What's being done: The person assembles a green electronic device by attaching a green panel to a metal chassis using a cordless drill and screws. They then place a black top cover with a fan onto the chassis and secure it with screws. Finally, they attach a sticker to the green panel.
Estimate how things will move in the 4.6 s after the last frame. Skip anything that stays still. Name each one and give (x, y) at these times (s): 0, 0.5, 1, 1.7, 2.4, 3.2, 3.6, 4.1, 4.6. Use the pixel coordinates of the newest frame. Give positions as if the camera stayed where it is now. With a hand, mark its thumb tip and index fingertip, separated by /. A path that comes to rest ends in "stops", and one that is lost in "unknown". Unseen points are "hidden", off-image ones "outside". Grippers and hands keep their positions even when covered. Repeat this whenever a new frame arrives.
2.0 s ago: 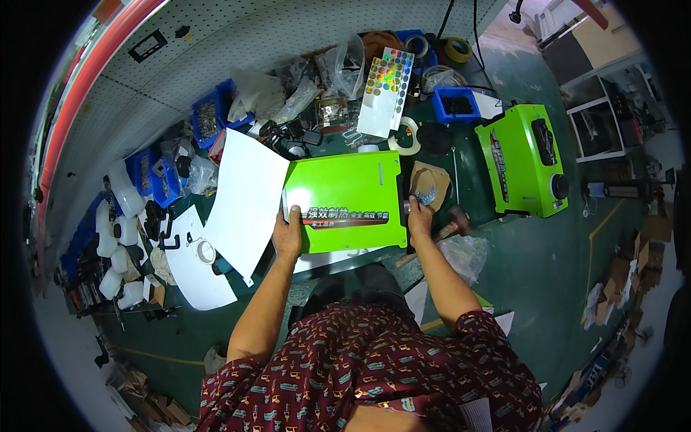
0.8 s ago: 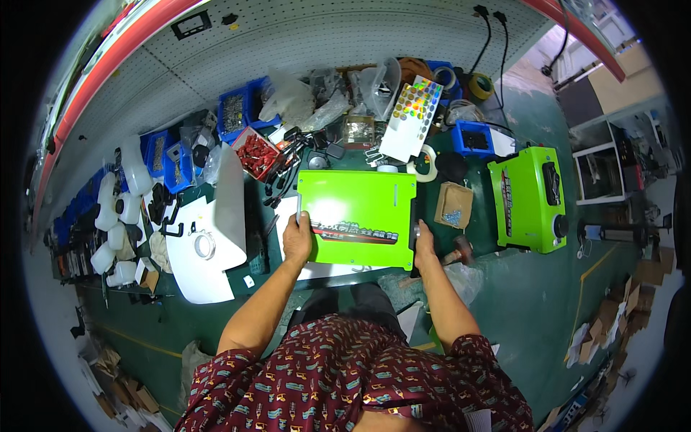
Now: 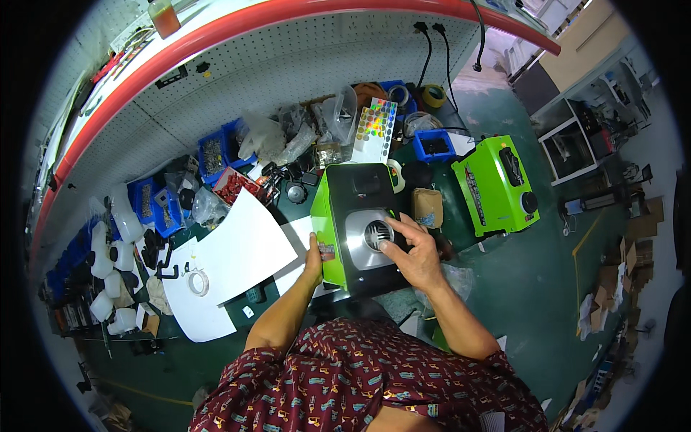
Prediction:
green device with black fan cover: (360, 228) (345, 237) (347, 233) (352, 228) (349, 233) (347, 232) (351, 234) (348, 232) (344, 231)
white sticker backing sheet: (247, 247) (247, 247) (247, 247) (247, 247) (238, 248) (162, 202) (172, 234) stops
teal cordless drill: (255, 294) (255, 294) (255, 294) (255, 294) (255, 294) (255, 294) (251, 282) (217, 292) (208, 297)
left hand: (310, 233)/(333, 240) (317, 231)/(337, 231) (345, 243)/(298, 201) (353, 243)/(307, 201) (285, 263)/(289, 268) (193, 239)/(197, 236) (253, 294)/(248, 272) (218, 298)/(214, 282) (234, 231)/(231, 223)
right hand: (381, 248)/(385, 222) (373, 250)/(381, 215) (372, 219)/(374, 199) (384, 209)/(387, 190) (414, 247)/(415, 238) (419, 244)/(417, 239) (427, 244)/(423, 241) (423, 246)/(419, 242) (416, 250)/(412, 247)

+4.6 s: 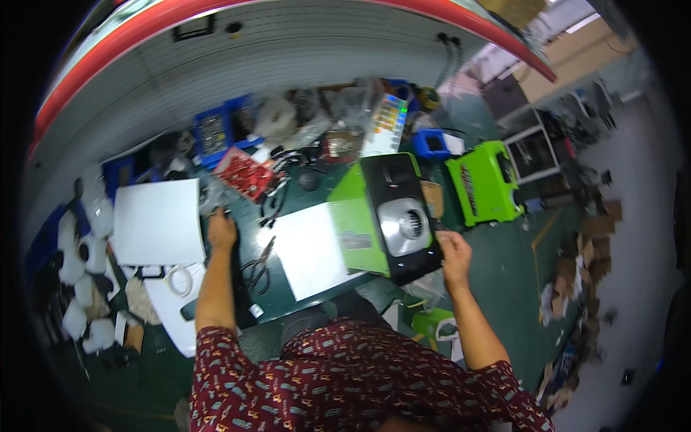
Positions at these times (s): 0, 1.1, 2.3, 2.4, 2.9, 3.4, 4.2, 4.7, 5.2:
long thin metal rod tool: hidden (400, 265) (441, 226) (442, 260) (383, 212) stops
left hand: (229, 219)/(225, 211) (260, 306)/(258, 305) (392, 273)/(406, 255) (414, 275)/(433, 252) (359, 224)/(355, 215) (363, 214)/(361, 208) (366, 219)/(363, 215) (372, 214)/(368, 214) (371, 215)/(365, 212)
right hand: (442, 237)/(437, 234) (400, 258)/(410, 263) (469, 251)/(463, 247) (463, 260)/(455, 256) (427, 219)/(426, 205) (422, 218)/(421, 206) (419, 204)/(422, 196) (417, 199)/(423, 193) (423, 200)/(421, 198)

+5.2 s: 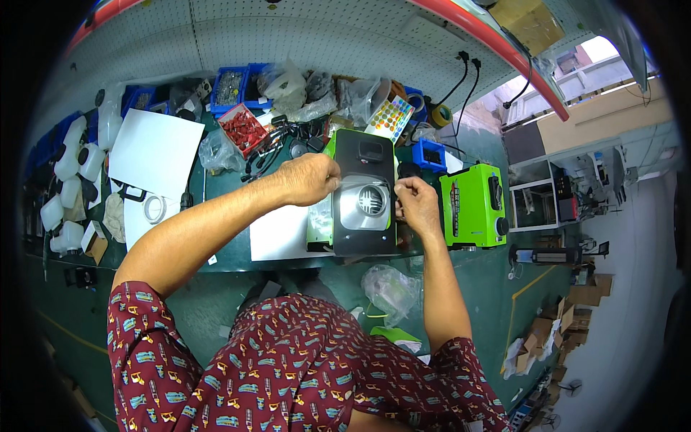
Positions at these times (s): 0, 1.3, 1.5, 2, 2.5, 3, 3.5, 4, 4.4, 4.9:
long thin metal rod tool: (350, 181) (364, 195) (363, 192) (368, 195) (372, 170) (374, 201) (380, 194) (372, 180) (378, 193) (392, 181)
left hand: (336, 184)/(333, 182) (360, 195)/(362, 196) (357, 194)/(361, 197) (376, 191)/(373, 199) (385, 177)/(377, 179) (382, 199)/(380, 205) (388, 187)/(388, 192) (382, 177)/(378, 183) (389, 186)/(386, 192) (396, 178)/(396, 184)

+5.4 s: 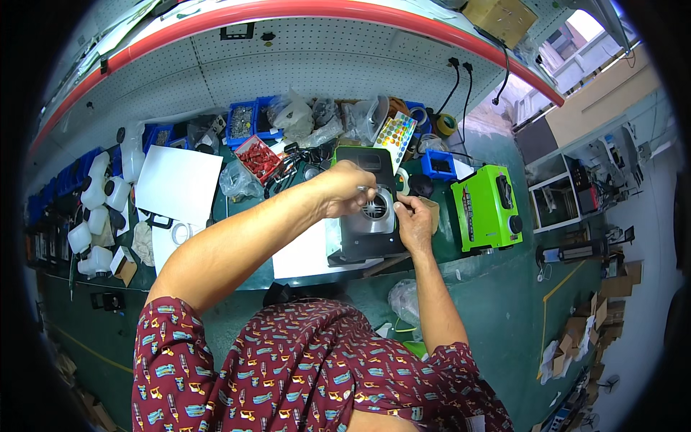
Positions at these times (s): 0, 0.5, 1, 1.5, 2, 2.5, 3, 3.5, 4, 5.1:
long thin metal rod tool: (369, 191) (370, 195) (263, 232) (289, 208) (326, 178) (442, 175) (411, 162) (408, 155) (401, 160) (402, 236)
left hand: (379, 183)/(376, 188) (374, 189)/(374, 190) (266, 257)/(268, 259) (289, 237)/(290, 236) (323, 192)/(318, 198) (382, 204)/(365, 166) (360, 208)/(356, 172) (362, 206)/(354, 172) (359, 208)/(357, 173) (359, 213)/(320, 182)
right hand: (397, 205)/(398, 196) (391, 208)/(389, 204) (373, 259)/(371, 253) (387, 266)/(388, 261) (411, 198)/(417, 180) (419, 176)/(409, 176) (392, 169)/(381, 175) (390, 167)/(383, 174) (388, 168)/(381, 177) (404, 242)/(410, 244)

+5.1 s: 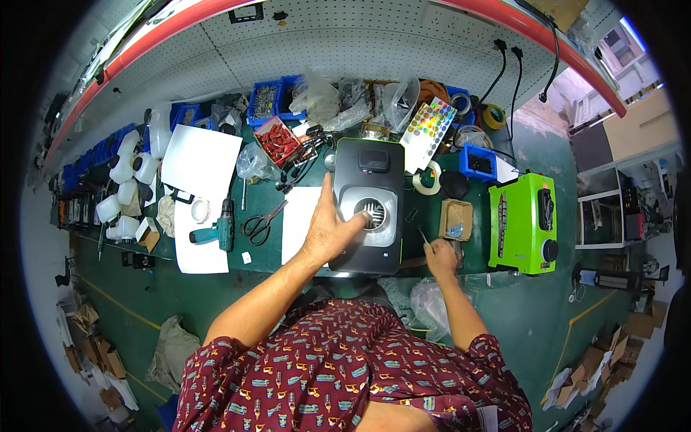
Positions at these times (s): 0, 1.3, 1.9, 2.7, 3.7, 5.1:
green device with black fan cover: (367, 205) (341, 221) stops
white sticker backing sheet: (201, 161) (201, 161) (201, 161) (302, 212) (318, 224) (251, 168)
long red and black lettered sticker: hidden hidden hidden (286, 209) (318, 223) (378, 175)
long thin metal rod tool: (424, 239) (433, 253) stops
left hand: (362, 215)/(326, 174) (301, 216)/(312, 217) (249, 181)/(230, 166) (225, 235)/(229, 228) (295, 263)/(296, 254) (201, 196)/(205, 192)
right hand: (426, 245)/(433, 248) (405, 227)/(395, 227) (421, 232)/(424, 231) (385, 192)/(346, 187) (331, 283)/(327, 292) (442, 182)/(431, 180)

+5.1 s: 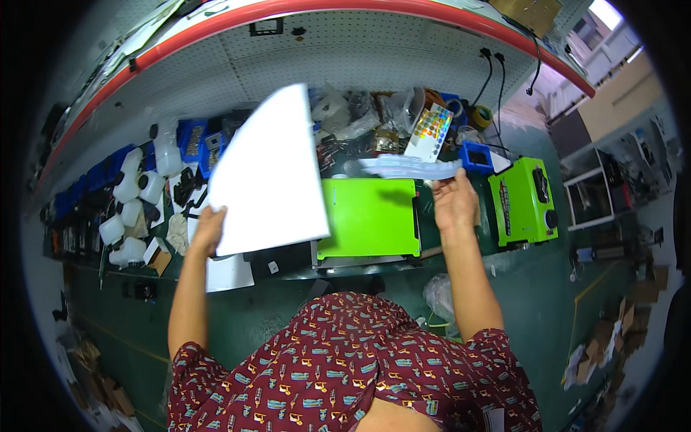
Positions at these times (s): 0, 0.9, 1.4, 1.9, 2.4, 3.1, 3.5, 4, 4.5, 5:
white sticker backing sheet: (270, 178) (197, 181) stops
long red and black lettered sticker: (404, 168) (368, 261) (361, 250) (362, 229) (364, 233) stops
teal cordless drill: (236, 247) (236, 247) (236, 247) (236, 247) (236, 247) (236, 247) (236, 247) (239, 248) (239, 249) (327, 256)
left hand: (222, 207)/(224, 204) (354, 264)/(363, 257) (329, 250)/(330, 256) (329, 231)/(321, 231) (333, 237)/(320, 225) (334, 238)/(321, 225) (321, 240)/(306, 227) (234, 254)/(232, 236) (235, 259)/(233, 239) (337, 263)/(334, 252)
right hand: (459, 168)/(450, 168) (387, 246)/(382, 245) (395, 243)/(394, 237) (395, 223)/(408, 210) (399, 228)/(411, 213) (399, 231)/(411, 216) (403, 232)/(415, 212) (388, 259)/(388, 251) (462, 226)/(463, 225) (455, 221)/(453, 222)

